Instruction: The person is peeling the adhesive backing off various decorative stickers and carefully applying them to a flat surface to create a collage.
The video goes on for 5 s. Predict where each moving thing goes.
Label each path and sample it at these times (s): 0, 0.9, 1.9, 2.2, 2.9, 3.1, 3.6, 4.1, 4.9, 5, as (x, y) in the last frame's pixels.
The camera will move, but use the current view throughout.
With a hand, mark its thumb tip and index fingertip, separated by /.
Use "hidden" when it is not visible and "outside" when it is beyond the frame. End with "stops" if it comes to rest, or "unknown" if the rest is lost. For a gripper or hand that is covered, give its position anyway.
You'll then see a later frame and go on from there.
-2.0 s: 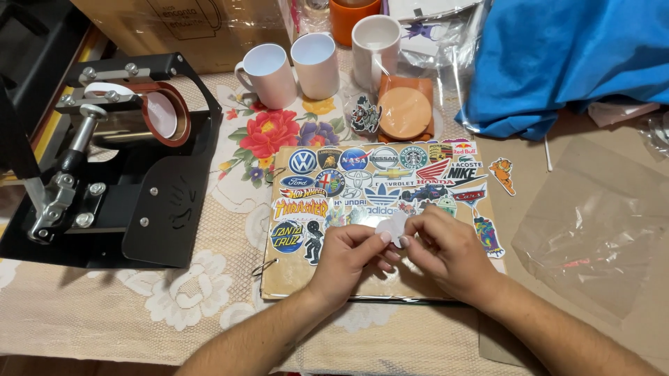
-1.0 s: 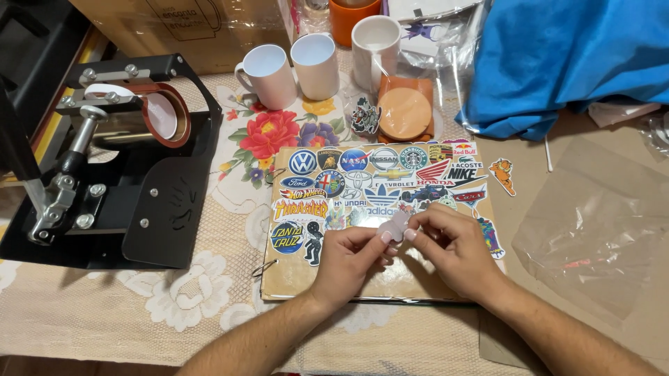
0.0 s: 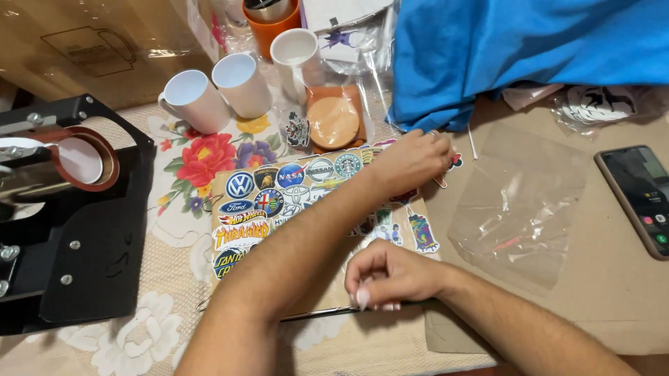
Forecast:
round Marvin the Martian sticker: (298, 273) (298, 273) (298, 273) (298, 273) (301, 273) (300, 270) (268, 295) (304, 269) stops
left hand: (442, 164)/(443, 159) (360, 236)/(352, 221) (353, 251)/(360, 243) (245, 204)/(262, 223) (282, 227)/(289, 232) (280, 225)/(287, 232) (289, 249)/(291, 246) (298, 265)/(295, 252) (301, 278)/(302, 271) (304, 279)/(304, 270)
right hand: (356, 301)/(356, 300) (361, 225)/(369, 217) (347, 259)/(341, 222) (342, 254)/(335, 225) (307, 279)/(306, 253) (308, 272)/(307, 255) (298, 301)/(285, 296) (326, 273)/(321, 258) (325, 274)/(321, 274) (324, 275)/(321, 276)

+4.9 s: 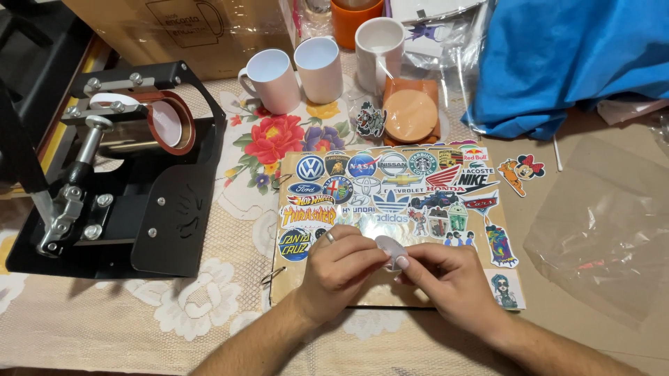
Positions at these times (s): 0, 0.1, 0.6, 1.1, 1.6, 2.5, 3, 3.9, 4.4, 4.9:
round Marvin the Martian sticker: (390, 252) (389, 252) (397, 246) (391, 253) (391, 246) (389, 250) (376, 227) (385, 241) (521, 161) (522, 162)
left hand: (386, 260)/(384, 254) (388, 262)/(386, 254) (359, 228)/(368, 220) (385, 256)/(386, 257) (386, 254)/(393, 258) (379, 252)/(385, 265) (365, 232)/(374, 246) (381, 249)/(388, 242) (348, 225)/(344, 209) (336, 210)/(321, 191)
right hand: (401, 262)/(393, 262) (399, 263)/(393, 264) (412, 245)/(400, 242) (400, 249)/(407, 243) (397, 253)/(400, 247) (407, 253)/(409, 256) (391, 280)/(387, 263) (402, 252)/(416, 232) (531, 173)/(522, 170) (390, 252)/(389, 213)

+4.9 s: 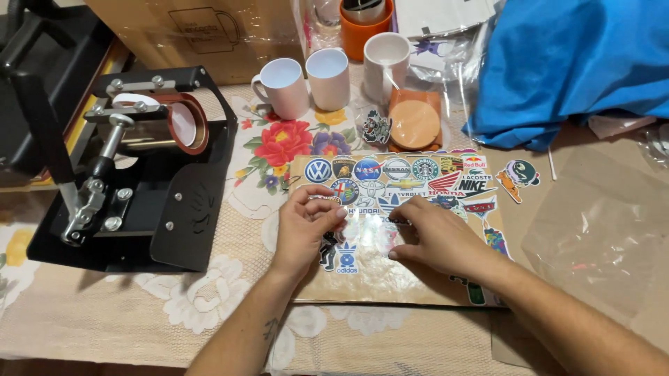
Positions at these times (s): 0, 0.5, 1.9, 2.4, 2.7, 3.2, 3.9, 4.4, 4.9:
red cartoon character sticker: hidden (384, 238) (389, 251) (390, 256) (386, 246) (389, 252) (388, 248) (389, 250) (384, 241)
left hand: (345, 211)/(330, 193) (342, 207)/(352, 202) (387, 255)/(367, 278) (390, 259)/(386, 276) (378, 246)/(361, 271) (385, 256)/(367, 278) (380, 248)/(369, 272) (387, 254)/(388, 265) (376, 242)/(374, 265)
right hand: (395, 252)/(394, 216) (390, 256)/(389, 219) (413, 261)/(399, 250) (412, 256)/(403, 257) (417, 259)/(410, 249) (400, 265)/(395, 258) (400, 263)/(406, 254) (404, 258)/(396, 250) (421, 256)/(416, 253)

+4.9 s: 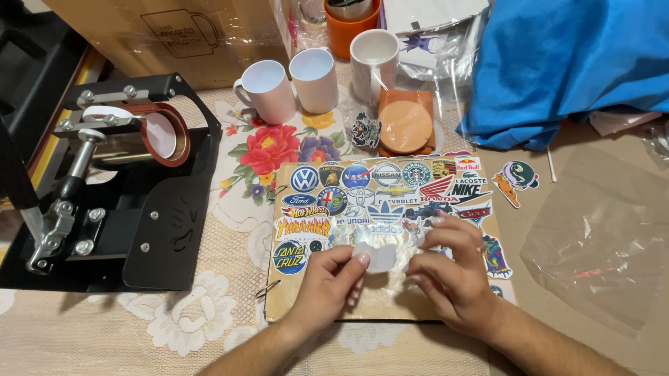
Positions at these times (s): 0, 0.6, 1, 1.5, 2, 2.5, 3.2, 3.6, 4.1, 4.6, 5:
red cartoon character sticker: (375, 257) (373, 248) (375, 261) (522, 176) (513, 177) stops
Tasmanian Devil cartoon sticker: hidden hidden hidden (455, 274) (455, 274) (450, 279) (391, 281) (378, 265) (383, 266) (385, 269) (384, 272)
left hand: (368, 256)/(366, 281) (368, 258)/(380, 263) (380, 271)/(388, 259) (359, 256)/(356, 228) (357, 247)/(350, 224) (346, 235)/(361, 229) (371, 262)/(379, 284) (374, 265)/(377, 291) (384, 275)/(384, 294) (379, 275)/(390, 270) (382, 269)/(373, 293)
right hand: (415, 275)/(410, 269) (382, 307)/(377, 266) (397, 278)/(416, 250) (536, 176)/(528, 175) (459, 298)/(459, 249) (456, 280)/(456, 261) (410, 298)/(417, 297) (389, 279)/(392, 257) (395, 271)/(393, 265) (397, 270)/(397, 263) (400, 277)/(395, 273)

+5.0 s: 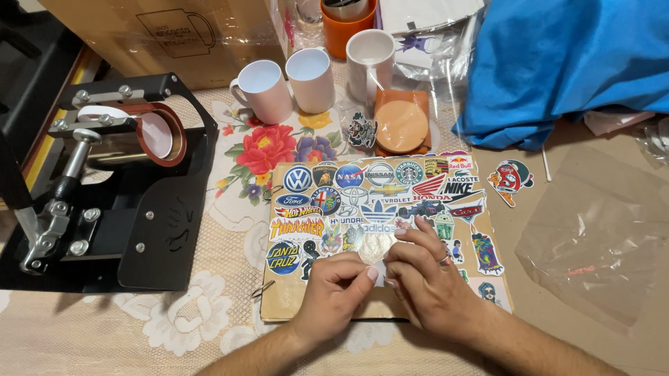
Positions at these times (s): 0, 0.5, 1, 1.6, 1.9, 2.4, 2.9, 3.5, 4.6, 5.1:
Tasmanian Devil cartoon sticker: (379, 273) (377, 267) (382, 269) (380, 267) (376, 248) (387, 263) (453, 205) (516, 177) stops
long green sticker: (467, 298) (467, 298) (467, 298) (467, 298) (467, 298) (467, 298) (467, 298) (464, 291) (425, 288) (379, 277)
left hand: (377, 269)/(369, 293) (374, 269)/(382, 274) (377, 272)/(382, 281) (371, 264)/(366, 285) (363, 248)/(377, 263) (382, 269)/(396, 267) (374, 271)/(379, 255) (361, 252)/(369, 251) (346, 257)/(359, 257) (374, 265)/(388, 270)
right hand: (395, 277)/(391, 273) (385, 277)/(379, 265) (392, 277)/(394, 271) (400, 272)/(399, 270) (393, 286)/(396, 273) (386, 269)/(398, 261) (466, 214)/(463, 204) (470, 301)/(461, 271) (449, 293)/(444, 287) (417, 282)/(396, 274)

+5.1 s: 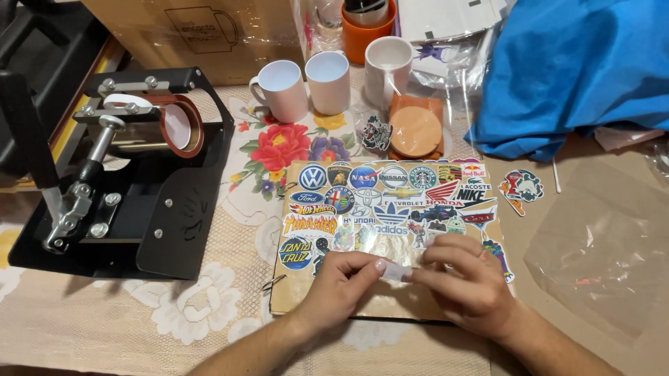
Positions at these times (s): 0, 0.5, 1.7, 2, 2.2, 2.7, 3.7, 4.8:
long green sticker: (395, 272) (393, 265) (393, 265) (393, 267) (393, 269) (394, 259) (395, 265) (380, 244)
left hand: (385, 263)/(398, 269) (384, 264)/(398, 261) (390, 269)/(401, 266) (392, 270)/(396, 282) (390, 272)/(397, 276) (380, 263)/(393, 263) (382, 266)/(386, 277) (364, 242)/(361, 265)
right hand: (430, 280)/(409, 271) (404, 277)/(401, 270) (406, 273)/(402, 268) (402, 272)/(402, 266) (405, 273)/(408, 270) (411, 272)/(416, 263) (411, 263)/(415, 263) (427, 271)/(422, 267)

